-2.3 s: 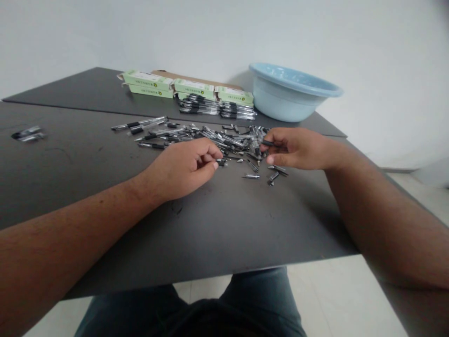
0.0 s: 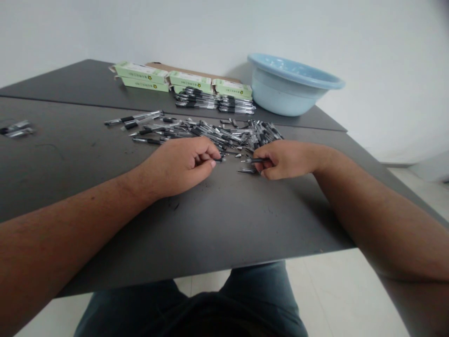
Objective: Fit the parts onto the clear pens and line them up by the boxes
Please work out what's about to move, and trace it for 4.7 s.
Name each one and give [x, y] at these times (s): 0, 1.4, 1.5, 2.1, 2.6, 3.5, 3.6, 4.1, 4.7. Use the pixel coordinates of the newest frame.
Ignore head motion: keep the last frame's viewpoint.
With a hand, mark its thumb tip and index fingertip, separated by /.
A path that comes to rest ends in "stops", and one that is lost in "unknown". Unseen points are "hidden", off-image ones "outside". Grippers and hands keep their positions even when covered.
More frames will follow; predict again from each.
clear pen with black grip: [265, 160] [250, 158] [251, 152] [244, 149] [244, 156] stops
small silver pen tip: hidden [228, 160] [224, 156] [218, 150] [222, 156] stops
left hand: [211, 164]/[215, 159] [229, 167]/[224, 170] [223, 161]/[219, 163] [214, 152]/[213, 154] [216, 158]/[216, 161] stops
right hand: [266, 174]/[263, 173] [239, 168]/[235, 163] [247, 161]/[237, 156] [253, 153]/[238, 148] [247, 160]/[232, 154] [245, 158]/[241, 158] [245, 161]/[241, 156] [246, 158]/[244, 162] [244, 161]/[243, 162]

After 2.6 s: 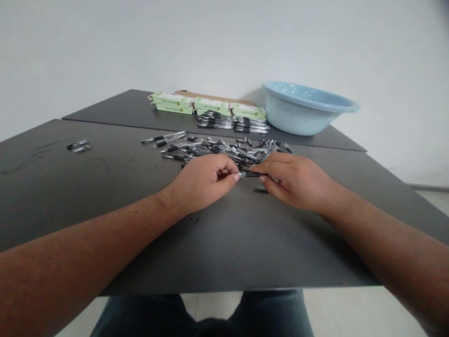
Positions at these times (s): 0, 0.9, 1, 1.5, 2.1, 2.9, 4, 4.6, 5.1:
left hand: [235, 176]/[235, 178] [232, 177]/[234, 178] [233, 178]/[234, 179] [232, 178]/[233, 178] [233, 178]/[234, 179] [233, 178]/[236, 178] [234, 176]/[236, 176] [233, 173]/[238, 160] [226, 167]/[232, 155]
right hand: [264, 179]/[250, 172] [262, 177]/[258, 176] [262, 179]/[258, 175] [263, 177]/[260, 180] [261, 179]/[260, 180] [258, 181]/[259, 184] [257, 181]/[255, 178] [264, 177]/[261, 176] [266, 188]/[265, 186]

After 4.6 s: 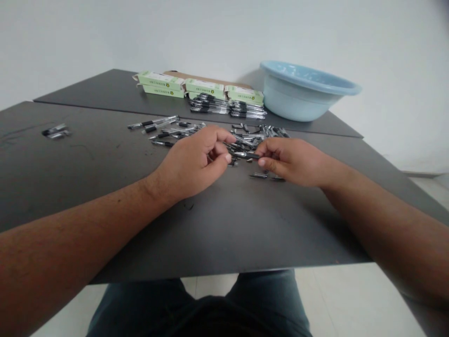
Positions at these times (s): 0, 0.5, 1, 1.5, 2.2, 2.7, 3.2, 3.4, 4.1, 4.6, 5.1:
clear pen with black grip: [261, 157] [262, 169] [258, 160] [261, 146] [258, 149] [254, 155] [251, 157] [252, 157] [255, 150] [249, 154] [251, 106]
clear pen cap with black clip: [259, 175] [259, 174] [245, 167] [230, 144] [231, 149] [237, 154] [239, 157] [239, 157] [234, 150] [234, 154] [238, 109]
small silver pen tip: [242, 155] [241, 169] hidden hidden hidden hidden hidden hidden hidden hidden hidden
left hand: [227, 158]/[232, 145] [220, 152]/[226, 139] [241, 176]/[243, 171] [226, 152]/[227, 147] [227, 156]/[227, 151] [234, 161]/[234, 156] [234, 162]/[235, 159] [235, 160]/[235, 158] [228, 153]/[226, 152] [229, 157]/[227, 155] [227, 157]/[231, 148]
right hand: [260, 163]/[257, 162] [262, 175]/[261, 173] [245, 175]/[256, 168] [268, 152]/[265, 154] [267, 155]/[264, 156] [262, 160]/[256, 159] [260, 161]/[254, 162] [258, 162]/[254, 163] [264, 156]/[259, 153] [258, 162]/[254, 159] [260, 113]/[257, 114]

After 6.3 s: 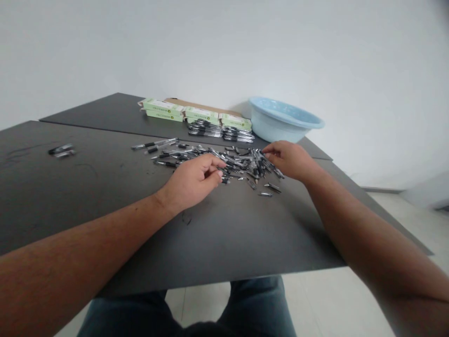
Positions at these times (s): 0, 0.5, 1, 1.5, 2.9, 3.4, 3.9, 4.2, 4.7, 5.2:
clear pen with black grip: hidden hidden [267, 158] [265, 165] [248, 180] stops
left hand: [221, 174]/[224, 168] [216, 168]/[217, 162] [215, 166]/[216, 161] [216, 166]/[216, 147] [223, 182]/[222, 182] stops
right hand: [269, 155]/[263, 153] [247, 158]/[241, 157] [261, 157]/[255, 155] [264, 168]/[257, 164] [257, 183]/[248, 180] [255, 184]/[250, 180] [256, 179]/[249, 182] [254, 187]/[251, 180] [253, 184]/[249, 177] [254, 188]/[252, 180]

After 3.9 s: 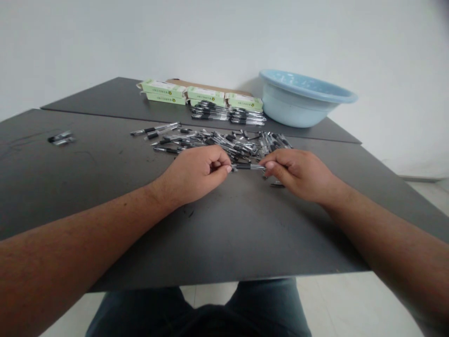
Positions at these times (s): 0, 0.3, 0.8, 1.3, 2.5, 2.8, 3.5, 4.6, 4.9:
clear pen with black grip: [257, 167] [257, 168] [257, 168] [258, 169] [257, 171] [257, 171] [257, 173] stops
right hand: [267, 165]/[259, 169] [265, 175]/[261, 167] [264, 172]/[259, 164] [265, 176]/[262, 167] [262, 174]/[260, 178] [262, 174]/[261, 178] [259, 176]/[257, 176] [257, 178]/[256, 178] [256, 180]/[254, 180]

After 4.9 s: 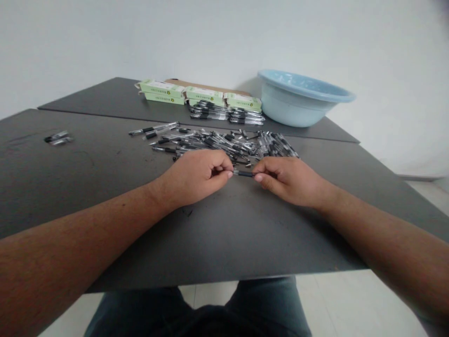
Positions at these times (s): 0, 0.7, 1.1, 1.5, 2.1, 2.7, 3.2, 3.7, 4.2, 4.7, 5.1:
clear pen with black grip: [257, 175] [290, 157] [290, 160] [289, 163] [288, 154] [258, 164] [264, 165] [261, 168] [259, 173] stops
small silver pen tip: hidden hidden hidden hidden hidden [244, 179] [232, 161] [233, 165] [235, 169] stops
left hand: [228, 174]/[229, 174] [227, 171]/[232, 158] [226, 172]/[231, 161] [226, 172]/[231, 164] [228, 172]/[234, 167] [243, 181]/[244, 182] [229, 162]/[229, 161] [231, 166]/[232, 165] [233, 170]/[233, 169] stops
right hand: [255, 179]/[253, 179] [279, 168]/[278, 165] [281, 171]/[276, 169] [284, 173]/[282, 173] [277, 168]/[277, 167] [243, 185]/[246, 184] [258, 168]/[254, 171] [257, 172]/[251, 174] [254, 175]/[244, 174] [254, 178]/[248, 171] [255, 176]/[252, 174]

